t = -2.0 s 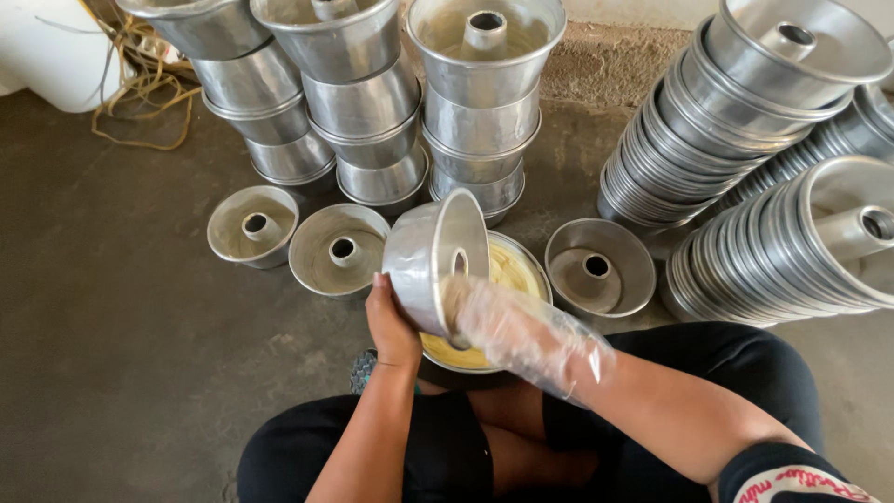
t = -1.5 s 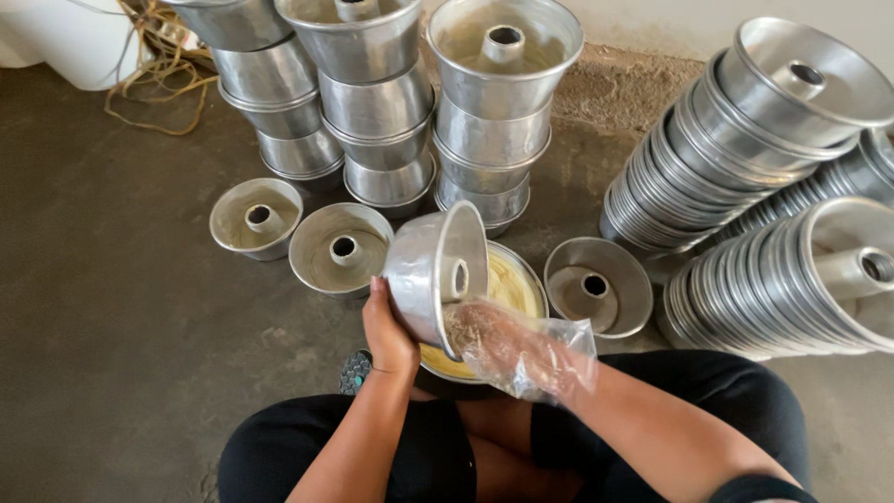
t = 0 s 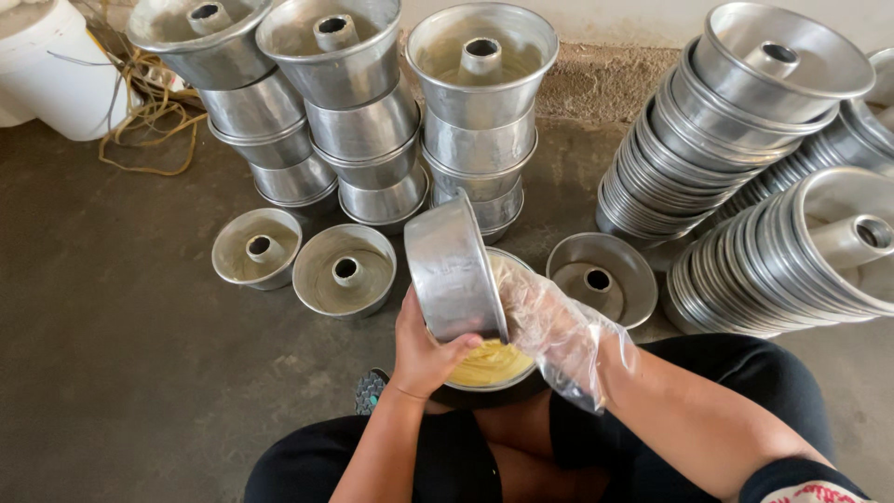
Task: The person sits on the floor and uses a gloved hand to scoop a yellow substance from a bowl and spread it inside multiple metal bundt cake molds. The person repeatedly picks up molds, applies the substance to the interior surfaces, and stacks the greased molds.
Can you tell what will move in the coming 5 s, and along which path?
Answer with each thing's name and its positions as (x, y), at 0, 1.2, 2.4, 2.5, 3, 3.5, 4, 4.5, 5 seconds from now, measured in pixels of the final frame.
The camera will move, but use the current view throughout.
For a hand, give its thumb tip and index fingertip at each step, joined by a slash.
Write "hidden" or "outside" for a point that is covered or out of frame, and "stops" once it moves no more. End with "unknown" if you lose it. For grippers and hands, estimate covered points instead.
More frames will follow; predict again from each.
aluminium bundt cake mold: (455, 270) (446, 305) (438, 290) (440, 284) (436, 284) (446, 297) (446, 285) (437, 295) (447, 333)
buttery yellow greasing sponge: hidden (465, 276) hidden hidden hidden hidden (428, 241) (438, 343) (423, 290)
left hand: (470, 341)/(440, 281) (368, 279)/(405, 270) (387, 293)/(414, 276) (418, 305)/(431, 286) (409, 295)/(423, 275) (392, 285)/(423, 281) (378, 289)/(414, 275) (371, 286)/(400, 275) (377, 285)/(414, 285)
right hand: (478, 288)/(458, 281) (464, 289)/(444, 280) (416, 317)/(395, 302) (419, 296)/(399, 278) (415, 305)/(395, 289) (420, 325)/(398, 309) (425, 264)/(405, 242) (463, 352)/(439, 342) (435, 301)/(409, 293)

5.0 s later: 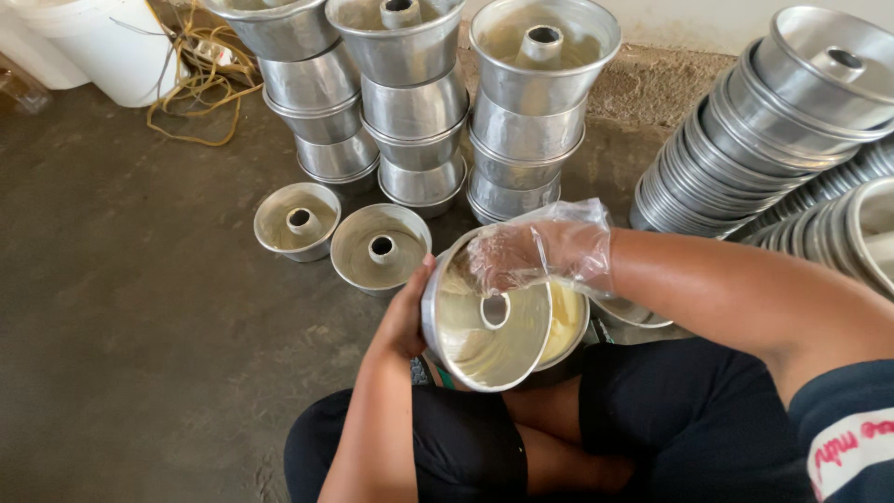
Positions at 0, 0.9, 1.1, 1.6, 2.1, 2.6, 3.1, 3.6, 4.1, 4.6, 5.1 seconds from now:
aluminium bundt cake mold: (487, 307) (469, 280) (462, 268) (469, 275) (459, 267) (463, 268) (514, 320) (449, 255) (351, 206) (371, 224) (372, 222)
buttery yellow greasing sponge: (471, 263) (495, 247) (477, 316) (462, 314) (475, 228) (462, 314) (499, 282) (479, 242) (461, 208) (471, 222) (468, 228)
left hand: (425, 254)/(457, 260) (422, 263)/(442, 267) (400, 268)/(431, 257) (388, 263)/(424, 250) (387, 263)/(414, 252) (386, 254)/(416, 240) (460, 267)/(489, 277) (454, 265)/(437, 248) (398, 233)/(355, 214) (409, 255)/(385, 221) (417, 256)/(390, 220)
right hand: (482, 274)/(456, 265) (485, 284)/(466, 260) (461, 321)/(440, 298) (465, 311)/(452, 283) (485, 241)/(479, 209) (492, 333)/(463, 310) (512, 302)/(483, 281) (468, 290)/(442, 274) (475, 192)/(454, 193) (480, 211)/(466, 207) (475, 215)/(463, 212)

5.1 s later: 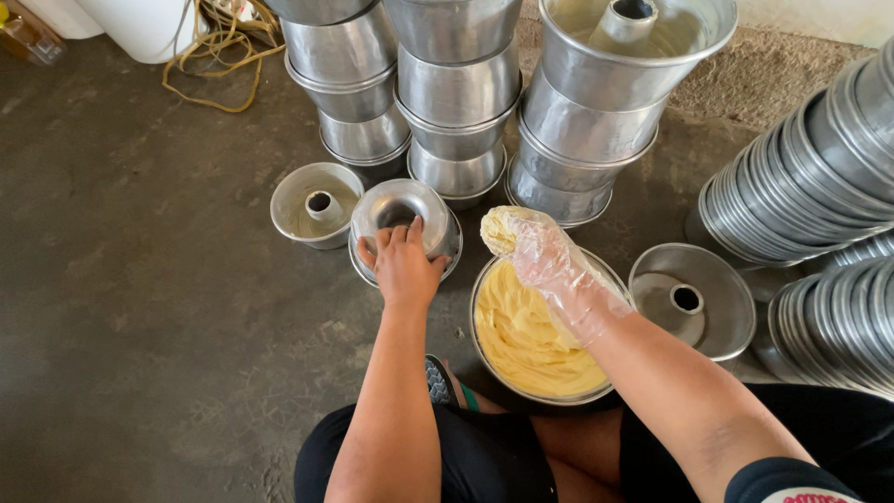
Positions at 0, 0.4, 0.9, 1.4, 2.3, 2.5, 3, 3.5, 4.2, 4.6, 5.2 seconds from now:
aluminium bundt cake mold: (402, 228) (408, 233) (411, 244) stops
aluminium bundt cake mold: (690, 300) (690, 300) (690, 300) (740, 302) (574, 347) (640, 373) (578, 341) (648, 346) (652, 344) (637, 347) (601, 348)
buttery yellow greasing sponge: (503, 231) (521, 242) (678, 271) (710, 283) (569, 321) (573, 320) (585, 318) hidden hidden hidden hidden
left hand: (446, 261)/(419, 219) (461, 239)/(442, 207) (636, 319)/(633, 296) (595, 313)/(596, 299) (516, 310)/(518, 304) (592, 377)/(564, 321) (512, 307)/(527, 302) (589, 390)/(564, 316) (591, 390)/(567, 320) (579, 375)/(569, 330) (542, 334)/(545, 313)
right hand: (513, 218)/(499, 212) (532, 240)/(513, 237) (678, 271)/(673, 264) (704, 276)/(700, 268) (565, 303)/(550, 300) (558, 322)/(542, 313) (557, 335)/(540, 310) (603, 303)/(577, 283) (620, 294)/(581, 279) (592, 319)/(565, 299) (547, 349)/(537, 323)

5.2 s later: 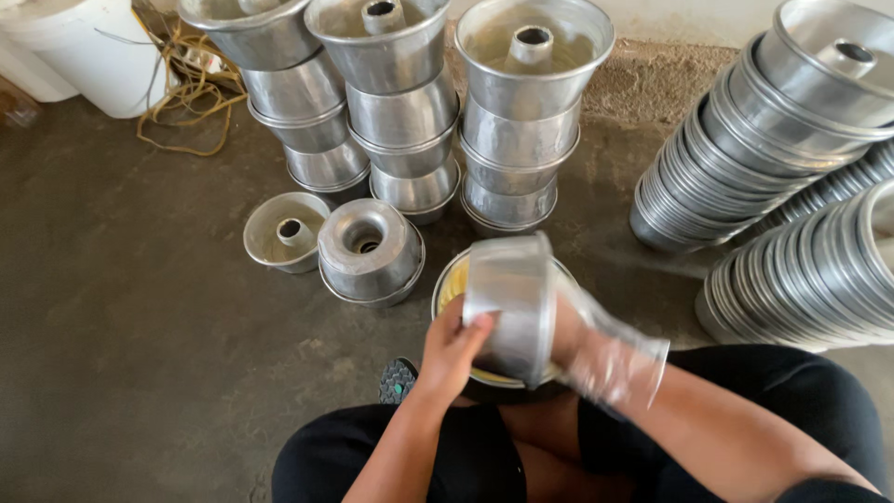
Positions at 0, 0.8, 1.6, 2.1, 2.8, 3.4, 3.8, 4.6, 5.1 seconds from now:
aluminium bundt cake mold: (510, 307) (524, 306) (433, 267) (468, 286) (426, 268) (408, 251) (421, 263) (378, 239) (383, 237)
buttery yellow greasing sponge: hidden hidden (434, 321) (461, 236) (452, 326) (509, 205) (505, 229) (503, 253) (523, 286)
left hand: (483, 314)/(492, 300) (494, 317)/(499, 297) (349, 288)/(384, 256) (383, 271)/(415, 257) (362, 289)/(390, 271) (331, 287)/(356, 253) (343, 273)/(367, 246) (304, 293)/(326, 256) (312, 283)/(335, 247)
right hand: (493, 329)/(484, 309) (526, 255)/(509, 257) (454, 352)/(446, 332) (486, 264)/(480, 253) (450, 355)/(441, 350) (502, 216)/(485, 216) (524, 243)/(505, 239) (513, 274)/(492, 268) (521, 280)/(507, 273)

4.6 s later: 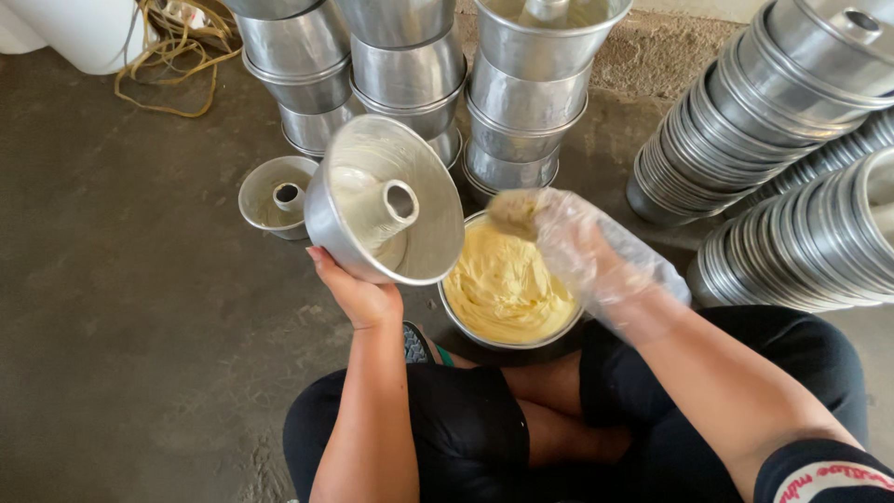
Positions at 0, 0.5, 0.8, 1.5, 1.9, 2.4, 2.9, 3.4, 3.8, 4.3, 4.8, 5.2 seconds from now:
aluminium bundt cake mold: (386, 201) (391, 198) (401, 213) (437, 222) (414, 226) (433, 226) (434, 216) (454, 245) (446, 233) (435, 236) (465, 250) (476, 235)
buttery yellow greasing sponge: (515, 214) (530, 250) (446, 258) (434, 225) (460, 202) (437, 283) (439, 265) (444, 197) (441, 281) (427, 286) (482, 208) (452, 235)
left hand: (312, 252)/(331, 217) (319, 243)/(342, 207) (327, 246)/(356, 210) (354, 252)/(383, 224) (331, 245)/(364, 212) (346, 252)/(377, 224) (367, 253)/(386, 229) (369, 226)/(413, 211) (361, 238)/(392, 214) (345, 242)/(383, 212) (383, 232)/(416, 219) (397, 232)/(432, 222)
right hand: (525, 234)/(503, 229) (529, 245)/(514, 238) (473, 273)/(449, 270) (428, 263)/(414, 260) (466, 240)/(449, 239) (438, 288)/(420, 294) (460, 273)/(443, 251) (479, 209)/(474, 203) (460, 301)/(454, 293) (458, 303)/(458, 296) (482, 247)/(489, 247) (476, 266)/(482, 265)

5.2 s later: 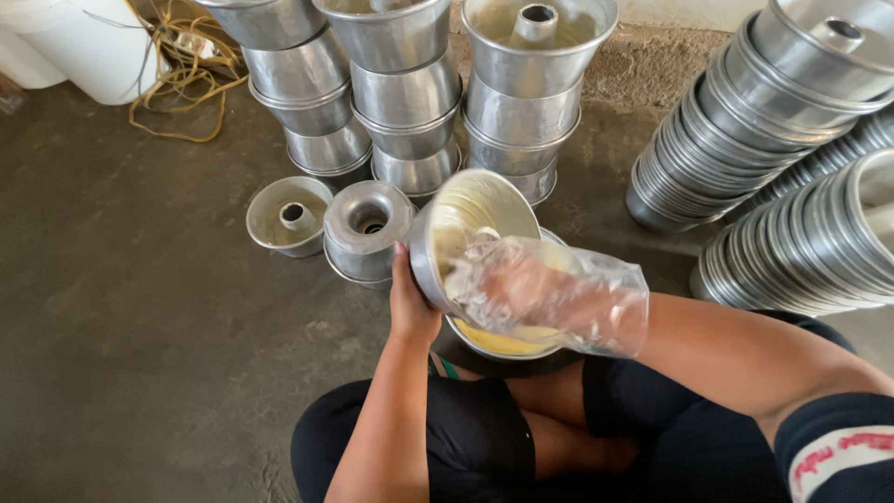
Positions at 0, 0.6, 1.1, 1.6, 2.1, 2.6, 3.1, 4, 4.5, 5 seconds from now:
aluminium bundt cake mold: (474, 249) (486, 256) (476, 252) (460, 257) (440, 255) (376, 212) (336, 183) (340, 191) (339, 192) (350, 188)
buttery yellow greasing sponge: (450, 250) (501, 250) (495, 208) (506, 247) (459, 300) (417, 207) (358, 181) (358, 193) (350, 191) (448, 202)
left hand: (396, 248)/(430, 238) (412, 246)/(462, 247) (422, 249)/(455, 246) (381, 247)/(412, 238) (366, 256)/(393, 235) (316, 265)/(344, 235) (316, 242)/(292, 229) (333, 246)/(312, 228) (328, 249)/(308, 234) (365, 255)/(346, 237)
right hand: (475, 279)/(480, 278) (473, 267)/(476, 265) (479, 212)/(480, 211) (495, 258)/(491, 255) (470, 300)/(464, 295) (428, 230)/(419, 223) (359, 179)/(352, 169) (356, 191)/(346, 179) (357, 192)/(345, 178) (464, 220)/(451, 202)

